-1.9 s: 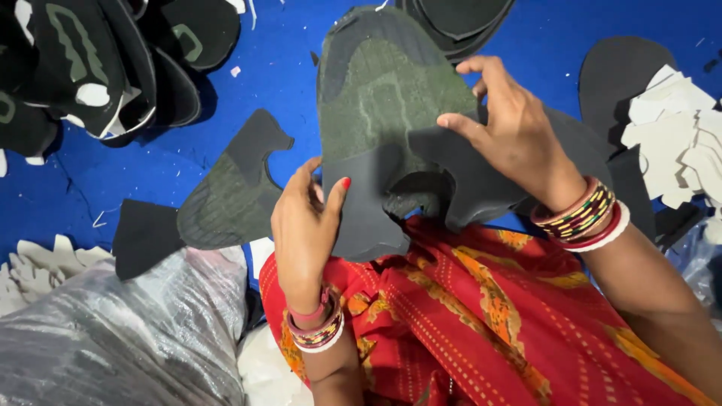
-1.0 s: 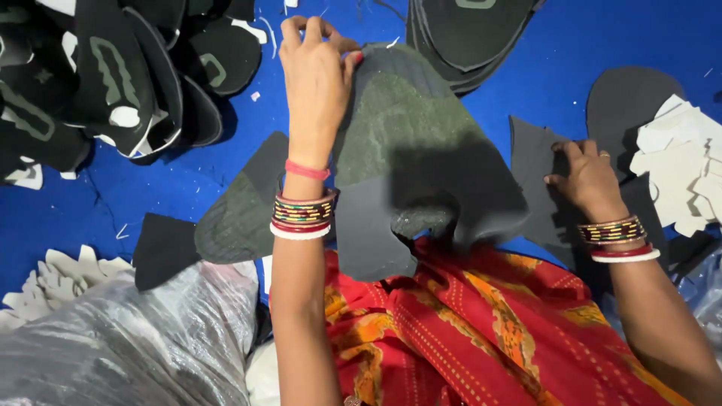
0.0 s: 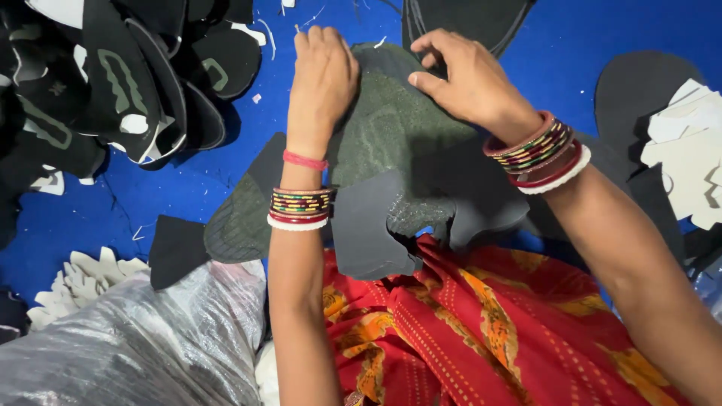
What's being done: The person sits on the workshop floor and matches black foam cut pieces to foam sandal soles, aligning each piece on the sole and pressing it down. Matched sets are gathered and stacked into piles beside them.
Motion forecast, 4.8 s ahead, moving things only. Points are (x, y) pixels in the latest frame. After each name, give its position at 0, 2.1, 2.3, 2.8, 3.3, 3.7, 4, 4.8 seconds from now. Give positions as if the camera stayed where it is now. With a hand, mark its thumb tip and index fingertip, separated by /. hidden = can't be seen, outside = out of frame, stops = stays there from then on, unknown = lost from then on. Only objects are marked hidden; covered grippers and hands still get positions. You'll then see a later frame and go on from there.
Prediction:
green and grey shoe upper: (406, 158) (390, 228) stops
black foam toe piece: hidden (421, 224) (367, 239) (402, 147) (386, 130) (388, 125) (380, 122) (366, 110)
left hand: (346, 54)/(334, 48) (318, 221)/(303, 139) (335, 213)/(325, 149) (375, 195)/(327, 136) (361, 169)/(348, 138) (362, 166)/(350, 137) (354, 162)/(346, 146) (393, 163)/(365, 115)
right hand: (413, 78)/(419, 48) (551, 245)/(561, 218) (525, 229)/(512, 209) (461, 124)/(459, 80) (436, 101)/(439, 55) (438, 102)/(447, 58) (434, 103)/(446, 56) (393, 164)/(378, 115)

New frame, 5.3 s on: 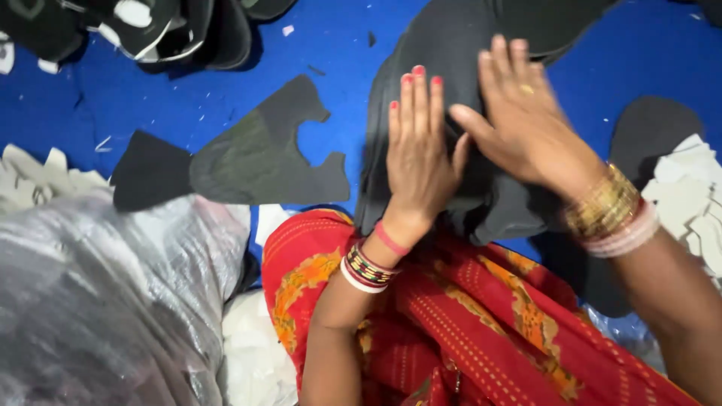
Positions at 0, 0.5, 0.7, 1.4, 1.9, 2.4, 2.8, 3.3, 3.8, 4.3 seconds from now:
black foam toe piece: (457, 85) (475, 104) (464, 87) (413, 127) (413, 127) (413, 127) (413, 127) (413, 127) hidden hidden
green and grey shoe upper: (265, 152) (265, 152) (265, 152) (273, 145) (279, 151) (263, 152) (264, 110) (292, 97) (432, 63) (497, 92)
green and grey shoe upper: hidden hidden hidden hidden hidden (292, 177) (216, 179) (205, 196) stops
left hand: (468, 137)/(431, 80) (479, 137)/(441, 83) (480, 145)/(435, 85) (233, 158)/(187, 165) (254, 156)/(228, 136) (275, 171)/(237, 147) (156, 230)/(140, 218) (238, 226)/(104, 244) (346, 133)/(305, 88) (399, 116)/(383, 93)
right hand: (460, 111)/(498, 43) (434, 34)/outside (421, 90)/(415, 34) (408, 93)/(393, 43) (301, 130)/(311, 113) (272, 149)/(267, 159) (305, 56)/(319, 73) (402, 61)/(449, 100) unknown

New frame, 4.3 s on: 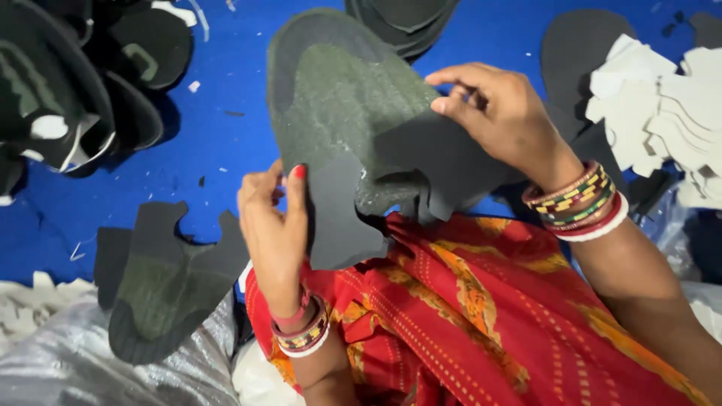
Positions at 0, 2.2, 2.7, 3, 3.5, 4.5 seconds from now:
green and grey shoe upper: (367, 130) (362, 229) stops
black foam toe piece: hidden (426, 95) (362, 138) (359, 124) (356, 121) (360, 112)
left hand: (301, 174)/(278, 158) (250, 175)/(287, 115) (323, 190)/(312, 158) (318, 174)/(304, 141) (298, 172)/(274, 152) (345, 168)/(298, 129)
right hand: (438, 105)/(434, 84) (465, 93)/outside (412, 127)/(402, 73) (406, 112)/(401, 58) (401, 115)/(410, 67) (326, 248)/(324, 164)

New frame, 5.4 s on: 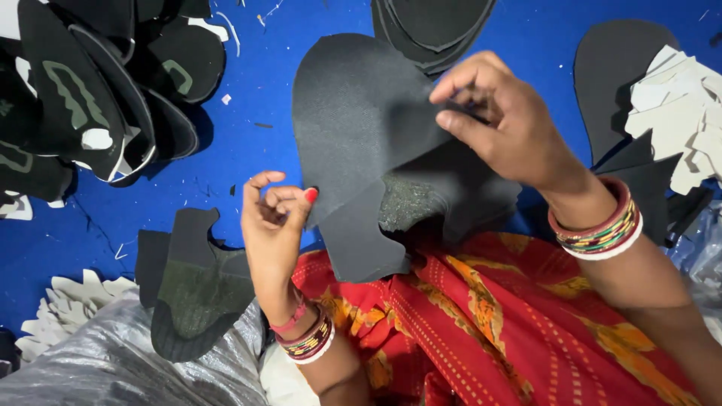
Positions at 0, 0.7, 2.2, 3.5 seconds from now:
green and grey shoe upper: (197, 288) (197, 288) (197, 288) (156, 360)
black foam toe piece: (367, 118) (370, 103) (345, 136) (316, 169)
left hand: (309, 193)/(282, 178) (358, 201)/(347, 163) (433, 186)/(387, 152) (166, 351)/(149, 342)
right hand: (440, 122)/(440, 99) (420, 159)/(410, 133) (357, 165)/(319, 138) (301, 204)/(223, 170)

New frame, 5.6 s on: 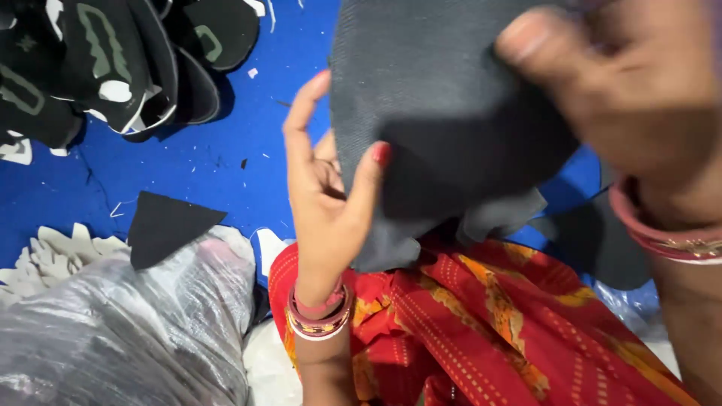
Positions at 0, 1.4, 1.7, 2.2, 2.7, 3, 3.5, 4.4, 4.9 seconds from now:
black foam toe piece: (446, 96) (411, 107) (412, 104) (431, 103) (425, 107) (421, 154) (418, 129) (410, 130) hidden
thick stack of shoe uppers: (419, 176) (419, 176) (419, 176) (419, 176) (419, 176) (419, 176) (419, 176) (419, 176) (443, 175)
left hand: (391, 152)/(320, 79) (355, 148)/(339, 143) (301, 136)/(298, 124) (429, 148)/(407, 92) (437, 151)/(407, 99) (440, 156)/(412, 109) (435, 151)/(403, 102) (341, 165)/(300, 134) (356, 170)/(369, 179)

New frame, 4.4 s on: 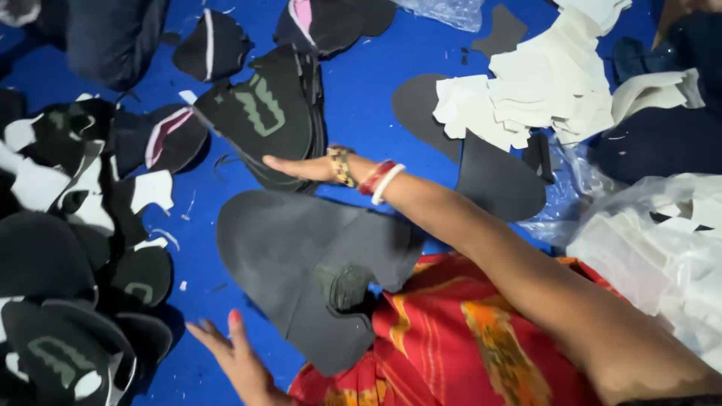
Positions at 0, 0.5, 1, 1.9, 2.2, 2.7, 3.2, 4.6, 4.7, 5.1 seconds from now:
thick stack of shoe uppers: (316, 271) (330, 254) (322, 247) (283, 269) (244, 288) (287, 126) (295, 114) (277, 113) stops
thin stack of grey foam uppers: hidden hidden hidden hidden (336, 280) (336, 280) (336, 280) (304, 246) (312, 242) (323, 241)
left hand: (244, 314)/(206, 315) (271, 303)/(296, 298) unknown
right hand: (272, 169)/(286, 180) (320, 195)/(305, 211) (300, 187)/(286, 210) (305, 169)/(274, 201) (305, 78)/(248, 121) (357, 36)/(304, 45) (279, 113)/(242, 103) (328, 227)/(321, 210) (334, 221)/(330, 196) (326, 214)/(344, 201)

